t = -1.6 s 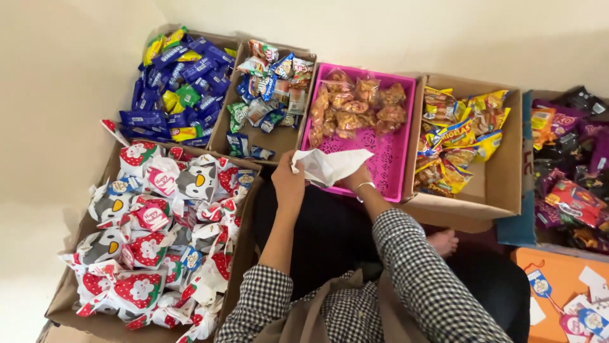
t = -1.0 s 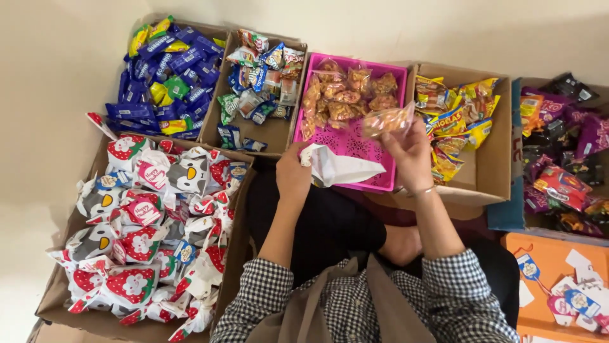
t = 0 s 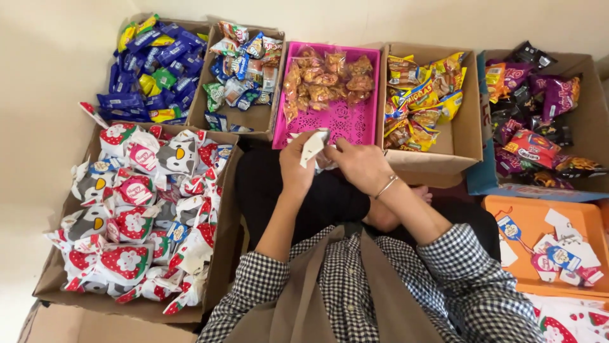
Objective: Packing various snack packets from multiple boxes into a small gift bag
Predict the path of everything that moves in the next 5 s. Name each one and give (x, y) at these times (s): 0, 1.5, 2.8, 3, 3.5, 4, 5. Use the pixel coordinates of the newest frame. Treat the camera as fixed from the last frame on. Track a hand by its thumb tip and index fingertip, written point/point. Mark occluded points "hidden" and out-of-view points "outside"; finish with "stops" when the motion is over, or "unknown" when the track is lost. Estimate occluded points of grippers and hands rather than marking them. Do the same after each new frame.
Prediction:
white penguin gift bag: (317, 152) (329, 181) (307, 154) (279, 135) (215, 100) (202, 98) (225, 97)
clear packet of orange crackers: (324, 157) (335, 179) (299, 145) (268, 126) (215, 97) (200, 97) (219, 97)
green snack packet: (214, 95) (214, 95) (214, 95) (214, 95) (214, 95) (214, 95) (291, 57)
left hand: (319, 142)/(323, 135) (326, 164)/(319, 157) (284, 142)/(282, 136) (247, 120)/(259, 126) (183, 93)/(196, 101) (169, 91)/(176, 103) (190, 88)/(202, 92)
right hand: (337, 156)/(333, 154) (349, 181)/(350, 175) (319, 148)/(311, 151) (284, 122)/(277, 120) (268, 108)/(269, 97) (233, 109)/(239, 92) (298, 51)/(309, 42)

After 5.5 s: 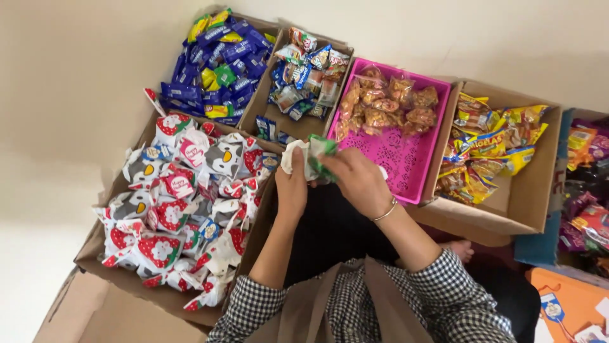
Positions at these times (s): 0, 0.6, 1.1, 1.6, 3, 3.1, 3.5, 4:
white penguin gift bag: (306, 162) (311, 228) (299, 232) (303, 237) (259, 121) (253, 121) (243, 124) (239, 132)
green snack packet: (322, 155) (326, 230) (305, 232) (303, 227) (263, 119) (259, 119) (250, 123) (246, 129)
left hand: (296, 142)/(314, 150) (299, 204)/(304, 188) (293, 223)/(298, 223) (299, 227)/(282, 217) (214, 118)/(197, 108) (212, 115)/(196, 106) (207, 111)/(190, 102) (203, 115)/(194, 103)
right hand: (334, 165)/(321, 157) (341, 231)/(328, 239) (314, 233)/(306, 235) (320, 239)/(332, 207) (285, 116)/(285, 114) (281, 118)/(280, 115) (272, 119)/(270, 116) (268, 123)/(265, 120)

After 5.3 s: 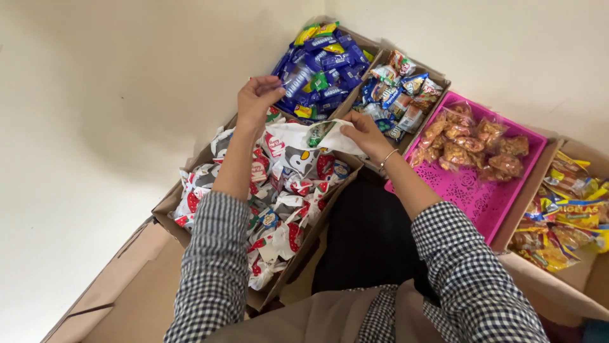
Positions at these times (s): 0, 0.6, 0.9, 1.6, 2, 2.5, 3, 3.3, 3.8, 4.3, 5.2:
white penguin gift bag: (309, 146) (357, 238) (372, 253) (379, 274) (388, 262) (391, 266) (392, 263) (394, 267) (482, 302) outside outside
green snack packet: (319, 134) (352, 245) (377, 250) (383, 280) hidden hidden hidden hidden hidden hidden hidden
blue wrapped snack bar: (296, 82) (361, 234) (373, 262) (406, 276) (400, 271) (393, 265) hidden hidden hidden hidden hidden
left hand: (286, 91)/(276, 78) (339, 236)/(344, 207) (354, 258)/(362, 240) (375, 269)/(371, 263) (387, 267)/(383, 259) (377, 250)/(376, 236) (385, 250)/(380, 239) (394, 253)/(391, 242) (487, 327)/(460, 258) outside outside
right hand: (340, 129)/(340, 129) (390, 221)/(389, 215) (392, 270)/(390, 246) (420, 286)/(422, 282) (380, 261)/(384, 252) (425, 278)/(431, 266) (403, 267)/(408, 255) (403, 265)/(417, 262) (511, 307)/(525, 306) outside outside

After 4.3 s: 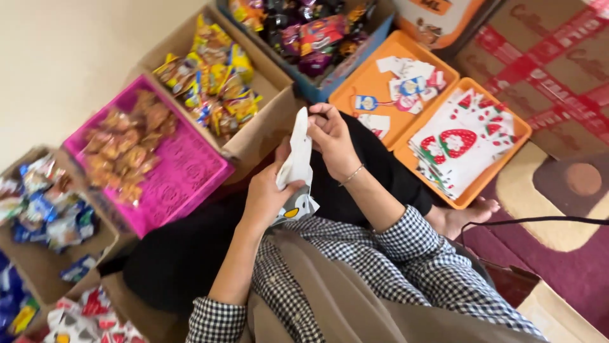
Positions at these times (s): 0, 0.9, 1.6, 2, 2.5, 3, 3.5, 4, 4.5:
white penguin gift bag: (297, 186) (306, 178) (263, 206) (236, 230) (244, 233) (240, 236) (234, 232) (240, 227) (237, 240)
blue gift tag with red string: (366, 102) (366, 102) (336, 104) (312, 133) (297, 207) (288, 197) (305, 170) (291, 165) (271, 139)
left hand: (308, 185)/(291, 171) (313, 170)/(305, 159) (267, 196)/(258, 187) (237, 217)/(230, 215) (248, 226)/(238, 209) (241, 229)/(228, 211) (233, 229)/(218, 212) (240, 227)/(229, 211) (217, 223)/(226, 219)
right hand: (304, 124)/(312, 110) (392, 101)/(392, 103) (327, 104)/(334, 89) (285, 154)/(289, 128) (255, 220)/(246, 203) (247, 202)/(234, 208) (260, 177)/(282, 156) (239, 213)/(245, 168) (259, 198)/(232, 199)

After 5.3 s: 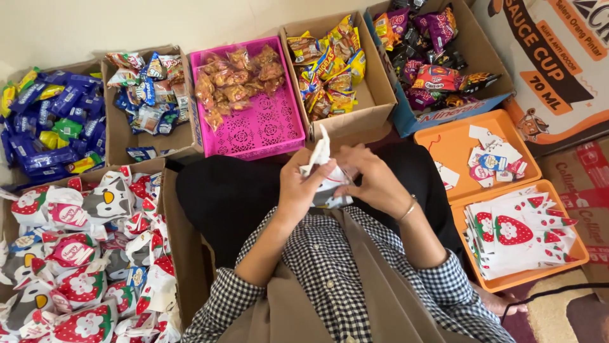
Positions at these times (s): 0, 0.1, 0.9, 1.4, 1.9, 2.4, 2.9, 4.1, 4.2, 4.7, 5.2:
blue wrapped snack bar: hidden hidden hidden hidden hidden (316, 175) (313, 177) (324, 183) (321, 180) (323, 186) (325, 192)
blue gift tag with red string: (347, 176) (347, 175) (336, 204) (341, 203) (346, 203) (346, 202) (341, 199) hidden hidden hidden hidden
left hand: (338, 166)/(325, 171) (328, 161)/(318, 166) (331, 163)/(322, 166) (299, 156)/(308, 151) (286, 155)/(285, 150) (281, 155)/(264, 144) (278, 164)/(277, 156) (302, 166)/(305, 162) (303, 162)/(309, 157) (323, 167)/(317, 160) (317, 166)/(313, 171)
right hand: (333, 197)/(336, 162) (330, 192)/(336, 166) (316, 178)/(323, 170) (354, 148)/(352, 153) (347, 161)/(349, 156) (350, 164)/(351, 161) (342, 171)/(343, 162) (343, 162)/(346, 165) (344, 162)/(349, 160) (326, 174)/(328, 170) (334, 164)/(331, 167)

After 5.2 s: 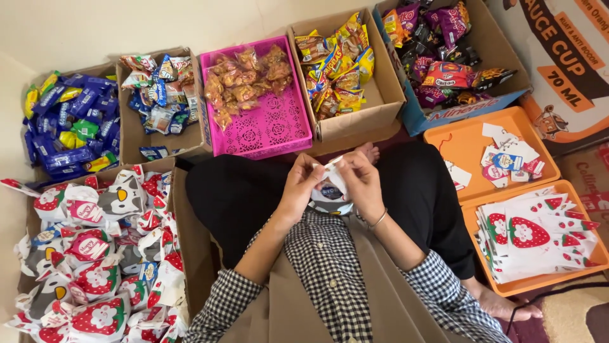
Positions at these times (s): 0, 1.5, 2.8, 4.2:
white penguin gift bag: (330, 192) (286, 192) (229, 184) (80, 236)
left hand: (322, 166)/(318, 170) (247, 134)/(247, 140) (207, 163)/(215, 170) (75, 244)/(55, 241)
right hand: (339, 163)/(337, 167) (323, 199)/(323, 201) (256, 169)/(254, 166) (292, 210)/(283, 203)

